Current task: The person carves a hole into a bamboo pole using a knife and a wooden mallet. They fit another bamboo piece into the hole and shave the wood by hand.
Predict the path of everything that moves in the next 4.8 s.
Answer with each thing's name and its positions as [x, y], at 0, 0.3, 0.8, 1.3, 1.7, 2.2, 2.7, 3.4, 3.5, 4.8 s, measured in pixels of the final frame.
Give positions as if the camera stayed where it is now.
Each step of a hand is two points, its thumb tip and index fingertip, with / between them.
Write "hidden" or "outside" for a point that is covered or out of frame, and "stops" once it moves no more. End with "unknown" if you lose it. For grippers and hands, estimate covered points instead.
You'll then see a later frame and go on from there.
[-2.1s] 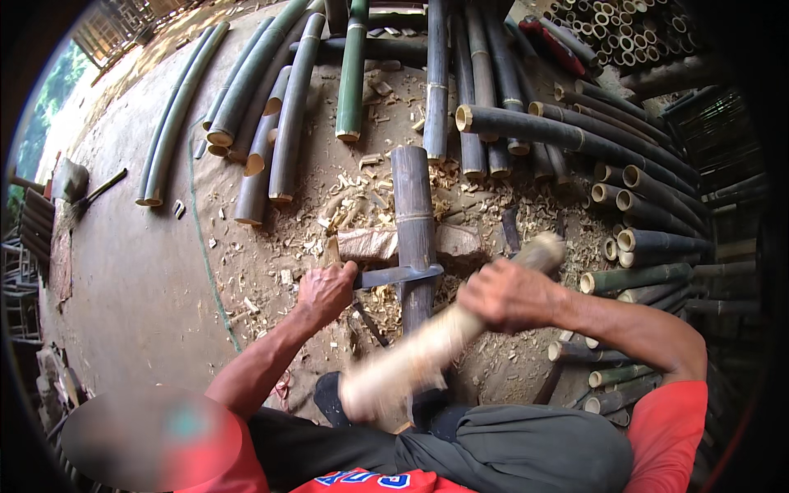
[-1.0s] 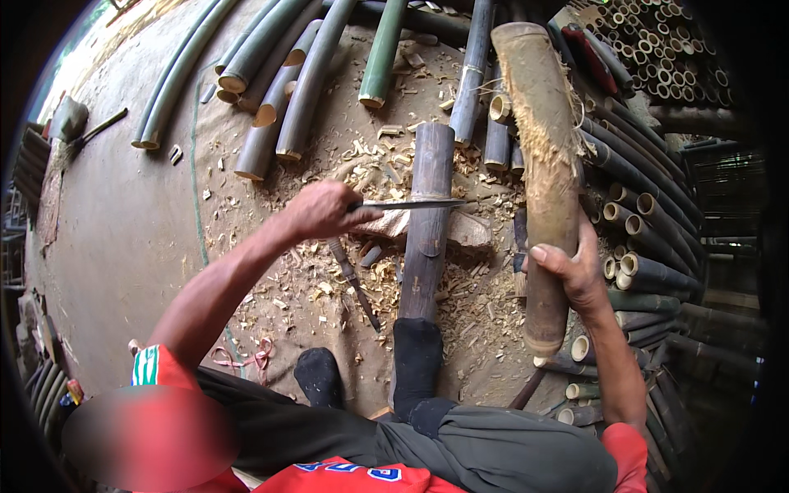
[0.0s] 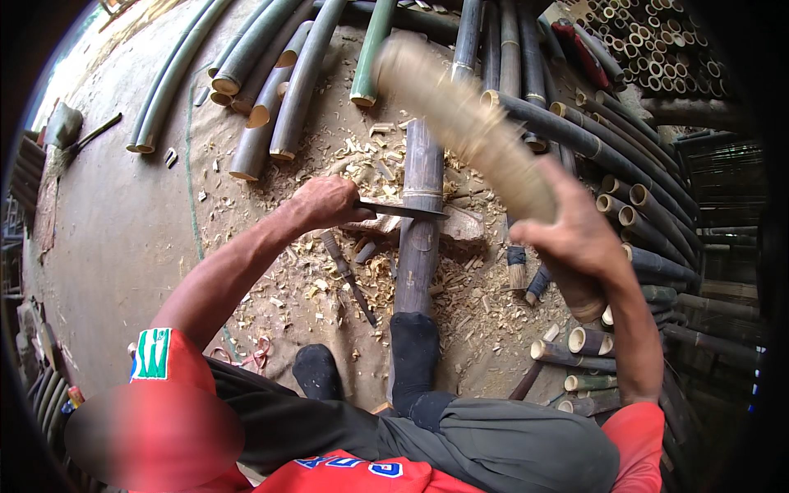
wooden log mallet: [505, 173] [469, 225] [458, 222] [531, 207] [517, 212] [475, 234] [463, 318] [477, 254] [450, 298] [439, 294]
long straight knife with black handle: [380, 208] [385, 208] [382, 210] [394, 222] [379, 262] [373, 256] [377, 254] [377, 249] [372, 250] [375, 188]
left hand: [371, 216]/[343, 211] [380, 216]/[352, 208] [376, 222]/[349, 216] [368, 218]/[354, 211] [352, 267]/[347, 247] [349, 260]/[336, 250] [343, 253]/[334, 249] [343, 247]/[335, 244] [341, 250]/[331, 244] [364, 197]/[346, 202]
right hand: [518, 232]/[526, 178] [485, 255]/[491, 216] [469, 264]/[480, 224] [531, 244]/[522, 215] [512, 249]/[512, 221] [489, 287]/[496, 238] [487, 275]/[482, 255] [490, 263]/[486, 244] [483, 285]/[475, 268] [478, 333]/[484, 288]

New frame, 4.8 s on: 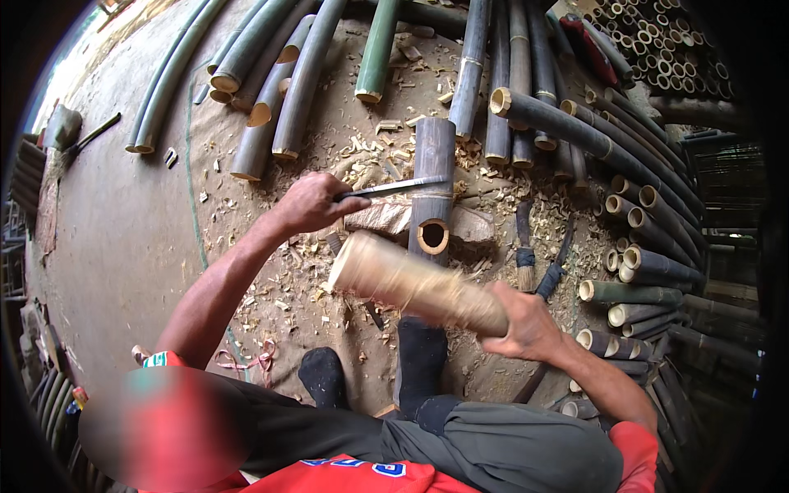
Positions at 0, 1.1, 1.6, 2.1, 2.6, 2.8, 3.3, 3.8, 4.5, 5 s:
wooden log mallet: [444, 299] [463, 239] [451, 234] [458, 264] [444, 295] [463, 246] [488, 199] [487, 217] [513, 205] [532, 282]
long straight knife with black handle: [376, 190] [373, 220] [366, 254] [370, 250] [368, 246] [371, 239] [376, 219] [386, 254] [390, 229] [400, 220]
left hand: [365, 200]/[347, 204] [354, 231]/[330, 221] [337, 253]/[329, 248] [332, 242]/[328, 240] [331, 241]/[326, 239] [334, 235]/[328, 234] [358, 226]/[326, 219] [361, 262]/[349, 239] [374, 244]/[353, 231] [391, 226]/[351, 224]
right hand: [484, 339]/[490, 293] [476, 274]/[483, 232] [482, 280]/[488, 231] [479, 264]/[470, 238] [461, 289]/[458, 266] [473, 257]/[469, 230] [486, 238]/[500, 191] [495, 267]/[505, 224] [518, 258]/[534, 216] [520, 313]/[529, 280]

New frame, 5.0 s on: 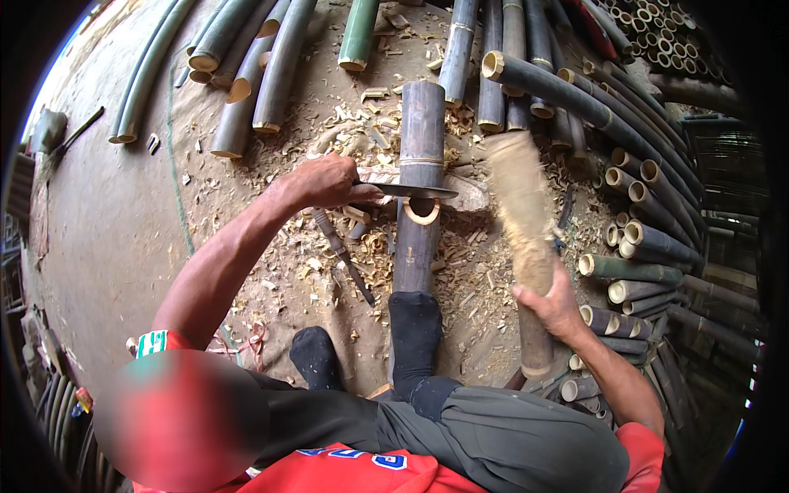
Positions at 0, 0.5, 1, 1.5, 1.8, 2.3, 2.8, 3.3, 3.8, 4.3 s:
wooden log mallet: [530, 253] [526, 274] [473, 315] stops
long straight knife with black handle: [388, 190] [312, 159] [286, 177] stops
wide curved carving knife with wrapped wooden handle: [518, 207] [518, 207] [518, 207] [518, 207] [518, 207] [518, 207] [518, 212] [518, 211] [481, 247] [461, 219]
left hand: [378, 196]/[337, 196] [294, 183]/[286, 159] [347, 210]/[368, 198] unknown
right hand: [518, 287]/[527, 251] [506, 305]/[521, 281] [466, 354]/[484, 344] [490, 346]/[502, 336] [491, 342]/[501, 332] [485, 338]/[493, 331] [519, 253]/[531, 247] [509, 219]/[526, 197] [496, 235]/[488, 213] [474, 225]/[475, 213]

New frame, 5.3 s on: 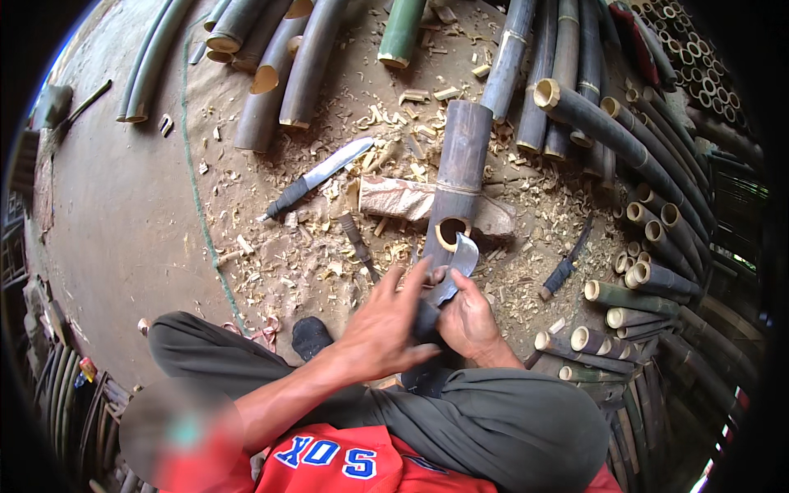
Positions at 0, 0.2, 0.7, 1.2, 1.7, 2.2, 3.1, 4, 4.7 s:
wide curved carving knife with wrapped wooden handle: [438, 296] [402, 302] [443, 309] [399, 279] [404, 281] [406, 278] [413, 270] [431, 244] [493, 245]
left hand: [424, 341]/[429, 280] [371, 332]/[361, 302] [433, 346]/[408, 318] [388, 316]/[365, 301] [380, 318]/[362, 300] [388, 310]/[377, 288] [366, 287]/[365, 271] [389, 251]/[392, 242] [518, 266]/[550, 245]
right hand: [456, 272]/[435, 268] [441, 262]/[418, 273] [452, 265]/[439, 278] [424, 243]/[409, 252] [414, 246]/[405, 253] [421, 244]/[410, 251] [436, 260]/[416, 262] [450, 231]/[432, 230] [500, 262]/[503, 246]

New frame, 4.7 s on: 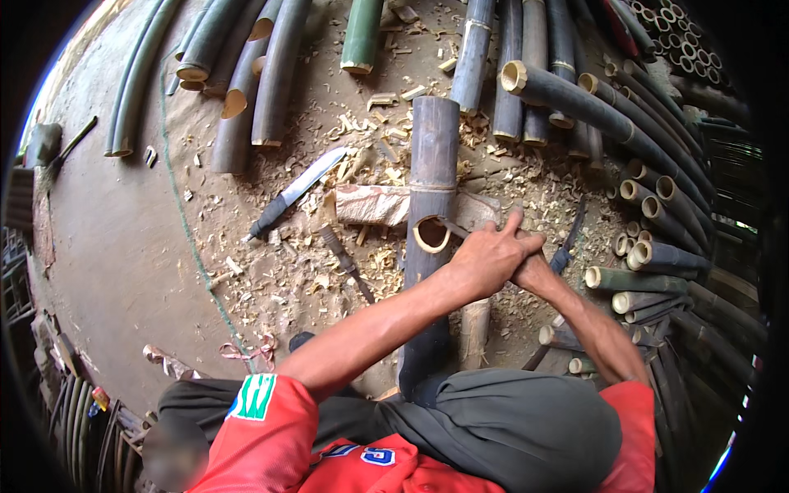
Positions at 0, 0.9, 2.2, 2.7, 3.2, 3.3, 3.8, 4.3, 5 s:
wide curved carving knife with wrapped wooden handle: [475, 239] [491, 214] [484, 285] [374, 297] [391, 309] [441, 309] [378, 294] [410, 313] [376, 259]
left hand: [504, 258]/[536, 232] [496, 226]/[514, 165] [473, 296]/[501, 243] [339, 313]/[334, 292] [378, 340]/[372, 321] [447, 337]/[430, 320] [349, 323]/[341, 298] [423, 346]/[402, 323] [359, 275]/[353, 267]
right hand: [487, 256]/[489, 240] [486, 213]/[484, 199] [452, 289]/[448, 260] [407, 267]/[386, 273] [414, 267]/[405, 285] [436, 269]/[437, 285] [417, 267]/[394, 276] [417, 272]/[409, 290] [411, 240]/[397, 237]

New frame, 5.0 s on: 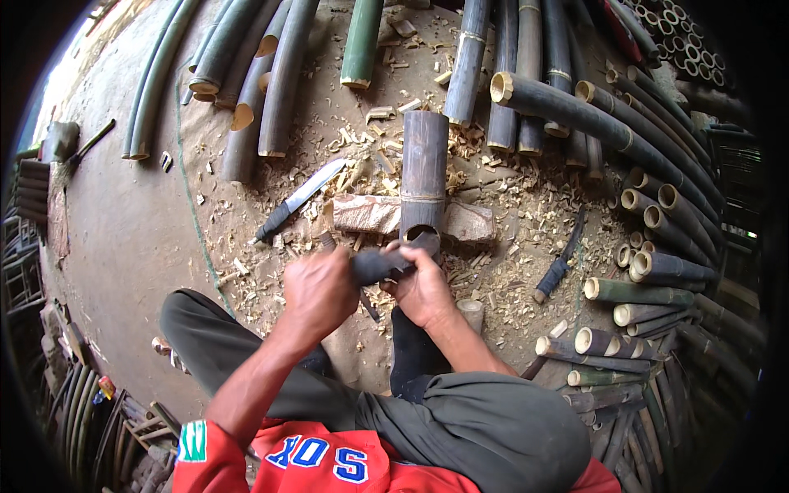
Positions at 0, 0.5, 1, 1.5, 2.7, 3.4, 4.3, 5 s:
wide curved carving knife with wrapped wooden handle: [370, 265] [399, 256] [459, 247] [452, 239] [471, 290] [426, 302] [386, 313] [367, 264]
left hand: [352, 279]/[347, 271] [369, 273]/[361, 263] [487, 285]/[529, 249] [478, 254]/[498, 206] [483, 305]/[507, 258] [432, 312]/[462, 280] [378, 337]/[368, 312] [332, 280]/[327, 271]
right hand: [405, 248]/[391, 245] [419, 248]/[396, 244] [484, 267]/[489, 258] [466, 228]/[472, 220] [469, 300]/[468, 266] [414, 288]/[416, 266] [410, 274]/[399, 290] [407, 243]/[385, 247]

